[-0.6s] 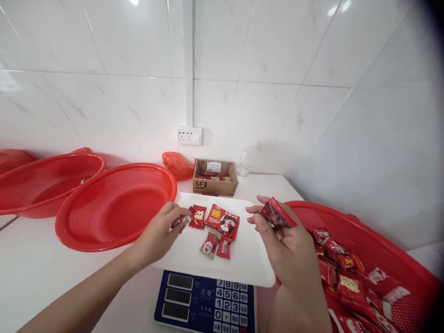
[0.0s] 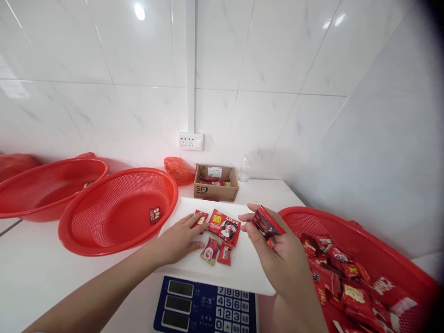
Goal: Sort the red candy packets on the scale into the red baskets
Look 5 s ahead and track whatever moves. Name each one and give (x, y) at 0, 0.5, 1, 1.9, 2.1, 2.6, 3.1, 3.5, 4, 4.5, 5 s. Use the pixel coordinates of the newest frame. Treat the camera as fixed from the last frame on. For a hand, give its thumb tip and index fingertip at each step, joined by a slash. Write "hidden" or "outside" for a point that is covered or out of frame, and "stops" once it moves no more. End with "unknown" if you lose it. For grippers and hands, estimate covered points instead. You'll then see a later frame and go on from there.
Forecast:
small red candy packet with cream characters: (201, 218) (168, 226) (128, 235) stops
brown and pink candy packet: (210, 251) (210, 251) (215, 246) (105, 222) stops
small red candy packet: (225, 253) (225, 253) (225, 253) (228, 253) (225, 250) (182, 238) (111, 219) stops
large red LOVE candy packet: (224, 227) (224, 227) (224, 227) (224, 227) (224, 227) (224, 227) (230, 231) (220, 233) (215, 220) (215, 231) (212, 232)
red and black candy packet: (266, 223) (267, 223) (267, 222) (267, 223) (266, 223) (266, 223) (264, 225) (260, 224) (259, 223) (254, 234) (250, 237)
left hand: (201, 243)/(209, 224) (165, 208)/(174, 206) (216, 267)/(222, 255) (231, 275)/(233, 264) (223, 264)/(224, 265) (166, 213)/(169, 209) (231, 235)/(237, 221) (224, 244)/(220, 229) (219, 223)/(218, 204) (229, 234)/(219, 210) (221, 239)/(215, 219)
right hand: (250, 220)/(246, 210) (248, 221)/(246, 208) (249, 222)/(246, 209) (249, 223)/(246, 209) (250, 222)/(247, 208) (249, 222)/(247, 208) (247, 223)/(243, 210) (245, 223)/(240, 211) (244, 220)/(241, 212) (230, 229)/(228, 236) (226, 234)/(223, 242)

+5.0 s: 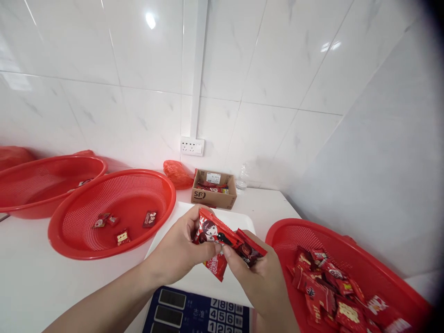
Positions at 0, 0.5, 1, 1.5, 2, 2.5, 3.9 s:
large red LOVE candy packet: (212, 240) (215, 240) (217, 238) (222, 237) (227, 239) (234, 255) (220, 237)
red and black candy packet: (248, 247) (257, 249) (265, 251) (280, 254) (285, 259) (291, 273) (269, 260)
left hand: (220, 247)/(214, 227) (232, 252)/(223, 221) (231, 256)/(226, 227) (221, 255)/(211, 217) (211, 242)/(208, 222) (213, 251)/(217, 236) (220, 252)/(222, 270)
right hand: (225, 243)/(221, 251) (229, 238)/(228, 253) (234, 237)/(229, 244) (251, 239)/(247, 231) (252, 243)/(250, 245) (250, 252)/(251, 256) (239, 240)/(236, 255)

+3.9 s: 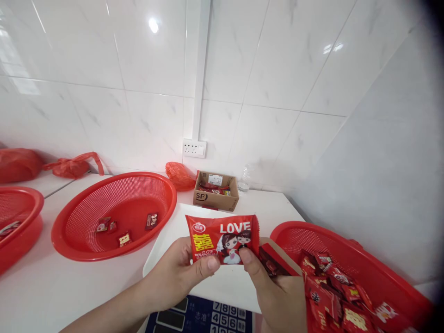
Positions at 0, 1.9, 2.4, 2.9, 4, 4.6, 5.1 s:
large red LOVE candy packet: (222, 239) (118, 219) stops
red and black candy packet: (272, 263) (202, 245) stops
red candy packet with cream label: hidden hidden hidden hidden hidden (232, 247) (222, 246)
red candy packet with white characters and green logo: hidden hidden hidden hidden (200, 245) (182, 221) (174, 216)
orange-red candy packet: hidden hidden hidden hidden (211, 229) (188, 199) (179, 194)
left hand: (222, 254)/(224, 272) (149, 205)/(164, 213) (155, 203)/(168, 212) (163, 205)/(174, 212) (212, 244)/(221, 224) (185, 207)/(191, 199) (176, 202)/(183, 193)
right hand: (241, 242)/(238, 257) (308, 275)/(308, 267) unknown

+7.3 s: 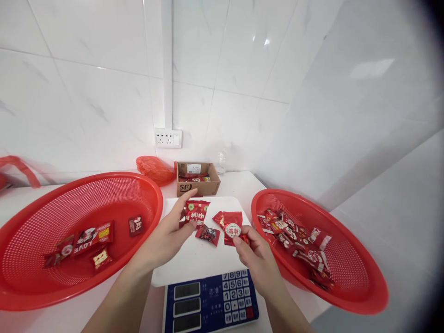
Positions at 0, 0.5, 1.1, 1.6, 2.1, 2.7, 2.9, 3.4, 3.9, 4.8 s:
red and black candy packet: (207, 234) (207, 234) (200, 236) (196, 235) stops
red candy packet with white characters and green logo: (195, 213) (197, 206) (196, 206) (196, 206) (195, 207) (201, 212) (203, 214) (208, 218) stops
red candy packet with white circle: (232, 228) (238, 226) (217, 240) (212, 238) stops
orange-red candy packet: (244, 238) (249, 237) (239, 243) (227, 234) (217, 234) (200, 233) (204, 238) (199, 213) (201, 218) (196, 214)
dark red candy packet with yellow label: hidden hidden hidden hidden hidden hidden hidden hidden (274, 227) (214, 229)
left hand: (197, 217)/(196, 191) (189, 225)/(197, 211) (197, 243)/(203, 237) (196, 240)/(201, 226) (188, 213)/(191, 207) (220, 237)/(219, 242) (225, 241)/(226, 239) (199, 209)/(191, 211) (196, 212)/(189, 216) (193, 210)/(186, 215)
right hand: (232, 233)/(233, 240) (237, 232)/(236, 236) (227, 240)/(222, 228) (222, 235)/(210, 221) (205, 214)/(192, 206) (212, 243)/(190, 211) (215, 249)/(197, 215) (270, 217)/(268, 210) (269, 230)/(272, 230) (216, 244)/(208, 235)

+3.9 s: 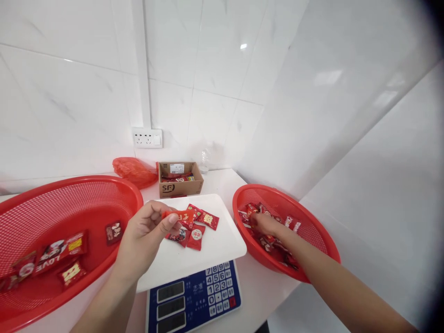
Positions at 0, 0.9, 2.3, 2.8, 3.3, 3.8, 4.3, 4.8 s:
red candy packet with white circle: (196, 237) (196, 237) (200, 253) stops
orange-red candy packet: (180, 217) (175, 215) (180, 218) (211, 271) (270, 234) hidden hidden hidden
dark red candy packet with yellow label: (254, 220) (197, 227) hidden (202, 231) stops
left hand: (175, 213)/(168, 217) (171, 211)/(165, 216) (177, 215)/(172, 221) (218, 275)/(203, 281) (217, 274)/(211, 277) (182, 278)/(176, 278) (189, 281)/(183, 278) (203, 269)/(201, 233)
right hand: (249, 223)/(252, 222) (199, 242)/(191, 234) (192, 246)/(189, 224) (199, 280)/(202, 286) (262, 235)/(260, 235) (273, 260)/(259, 247) (274, 273)/(259, 254) (231, 278)/(221, 253)

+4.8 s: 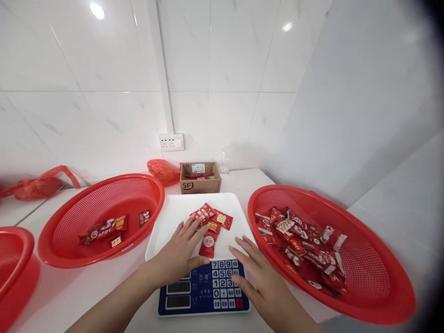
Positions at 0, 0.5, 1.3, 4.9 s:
red candy packet with cream label: (222, 219) (221, 218) (223, 231) (219, 233)
left hand: (208, 259)/(210, 228) (211, 248)/(213, 221) (204, 244)/(209, 225) unknown
right hand: (233, 274)/(228, 250) (217, 243)/(214, 224) (220, 242)/(216, 234) (232, 250)/(228, 244)

